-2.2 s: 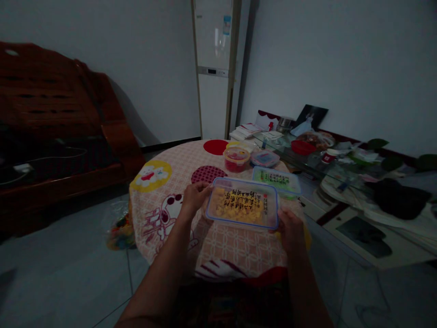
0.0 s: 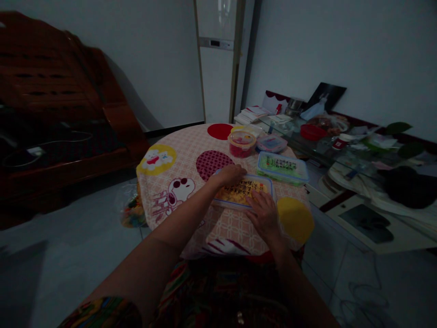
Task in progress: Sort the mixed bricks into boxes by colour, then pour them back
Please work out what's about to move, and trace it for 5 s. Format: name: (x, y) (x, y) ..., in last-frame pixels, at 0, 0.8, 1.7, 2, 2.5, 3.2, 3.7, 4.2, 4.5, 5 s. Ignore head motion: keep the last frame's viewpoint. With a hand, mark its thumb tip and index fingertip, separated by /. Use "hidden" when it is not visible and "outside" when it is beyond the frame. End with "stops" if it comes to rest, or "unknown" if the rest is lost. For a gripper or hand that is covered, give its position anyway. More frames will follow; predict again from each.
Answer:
left hand: (243, 177)/(245, 176) (248, 178)/(245, 176) (217, 170)/(221, 167) (216, 170)/(220, 167) (215, 177)/(209, 183) (217, 176)/(211, 186) (218, 177)/(209, 188) (220, 179)/(208, 191) (214, 175)/(209, 186) (217, 173)/(218, 180)
right hand: (246, 209)/(245, 198) (243, 208)/(244, 197) (269, 193)/(271, 184) (267, 192)/(270, 182) (269, 194)/(266, 197) (269, 193)/(265, 198) (269, 194)/(265, 200) stops

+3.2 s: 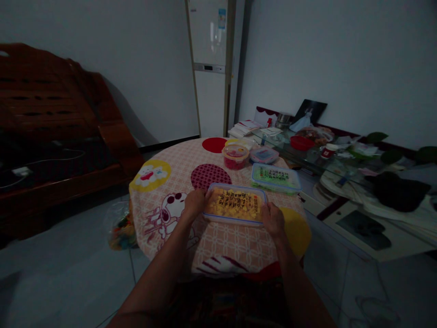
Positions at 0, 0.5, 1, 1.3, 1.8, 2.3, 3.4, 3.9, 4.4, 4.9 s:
left hand: (212, 189)/(206, 200) (213, 191)/(205, 202) (215, 193)/(204, 205) (210, 188)/(204, 200) (212, 186)/(213, 193) (207, 187)/(208, 194) (210, 189)/(212, 185) (225, 185)/(220, 192) (215, 174)/(223, 182) (204, 171)/(223, 179)

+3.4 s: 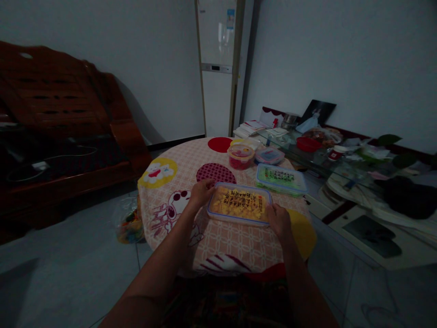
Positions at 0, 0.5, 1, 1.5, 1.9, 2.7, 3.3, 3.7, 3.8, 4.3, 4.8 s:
clear rectangular lid with blue rim and black writing: (240, 202) (240, 203) (239, 203) (239, 203) (239, 203) (278, 206) (283, 204) (286, 202) (287, 202) (291, 203) (291, 203)
rectangular box of yellow bricks: (240, 207) (240, 208) (239, 208) (239, 208) (239, 208) (277, 211) (282, 209) (286, 206) (286, 206) (291, 208) (291, 208)
left hand: (215, 188)/(217, 183) (230, 184)/(225, 191) (221, 173)/(228, 182) (210, 170)/(228, 178) (205, 175)/(217, 179) (251, 185)/(254, 186) (257, 179)/(262, 182) (261, 179)/(263, 182) (261, 179)/(264, 182) (227, 173)/(228, 170) (221, 171)/(222, 171)
right hand: (268, 205)/(266, 214) (269, 205)/(266, 213) (270, 205)/(266, 212) (270, 204)/(267, 210) (270, 207)/(267, 216) (309, 209)/(305, 211) (311, 209)/(309, 210) (313, 203)/(314, 203) (313, 203)/(314, 203) (273, 188)/(271, 184) unknown

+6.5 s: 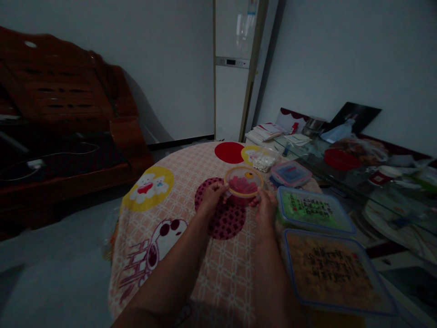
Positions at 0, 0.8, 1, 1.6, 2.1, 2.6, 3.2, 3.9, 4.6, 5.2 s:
round clear lid with orange rim: (244, 181) (227, 191) (226, 192) (221, 193) (213, 202) (214, 201) (228, 188) (235, 183) (200, 151) (209, 160)
round clear plastic tub: (243, 191) (227, 198) (226, 199) (221, 201) (215, 207) (215, 207) (228, 196) (231, 196) (227, 194) (228, 193)
left hand: (230, 185)/(223, 191) (209, 178)/(207, 185) (209, 179)/(205, 185) (210, 177)/(209, 172) (212, 170)/(211, 181) (210, 171)/(209, 174) (211, 178)/(211, 171) (214, 174)/(213, 178) (193, 159)/(193, 158) (205, 168)/(201, 160)
right hand: (260, 188)/(259, 195) (247, 193)/(254, 203) (246, 192)/(254, 203) (240, 194)/(248, 203) (231, 199)/(240, 205) (231, 198)/(241, 205) unknown

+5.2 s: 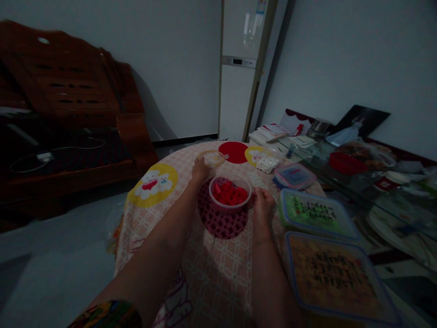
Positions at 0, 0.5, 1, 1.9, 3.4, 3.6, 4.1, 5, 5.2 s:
round clear plastic tub: (230, 193) (228, 194) (241, 188) (249, 182) (268, 182) (265, 180) (267, 181) (268, 184) (264, 188)
bunch of red bricks: (229, 193) (228, 194) (240, 190) (234, 202) (233, 206) (232, 206) (231, 212) (229, 201) (229, 199)
left hand: (208, 167)/(204, 159) (218, 180)/(211, 190) (226, 176)/(228, 184) (221, 177)/(230, 175) (228, 197)/(227, 191) (224, 191)/(224, 185) (241, 207)/(248, 202) (237, 230)/(240, 228) (240, 227)/(246, 225)
right hand: (257, 189)/(254, 191) (252, 187)/(244, 189) (255, 184)/(258, 178) (241, 188)/(254, 174) (255, 183)/(270, 173) (254, 182)/(268, 172) (256, 182)/(271, 172) (260, 180)/(275, 174) (266, 180)/(281, 174)

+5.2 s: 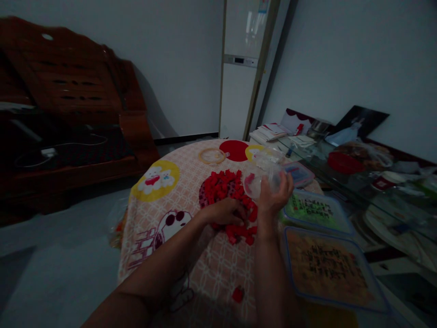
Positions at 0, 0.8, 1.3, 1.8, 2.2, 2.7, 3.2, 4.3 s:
round clear plastic tub: (263, 184) (236, 156) stops
bunch of red bricks: (229, 196) (233, 205) stops
small clear box of white bricks: (268, 159) (268, 159) (268, 159) (269, 155) (264, 154) (265, 151) (274, 142) (225, 192)
left hand: (240, 222)/(245, 220) (224, 191)/(224, 193) (223, 191)/(224, 194) (223, 191)/(224, 194) (223, 191)/(224, 194) (223, 191)/(225, 194) (224, 190)/(225, 193) (210, 178)/(208, 181)
right hand: (265, 177)/(279, 171) (257, 151)/(253, 153) (255, 148)/(252, 154) (258, 158)/(260, 157) (265, 162)/(263, 158) (271, 155)/(269, 153) (277, 149)/(275, 147) (252, 182)/(252, 189)

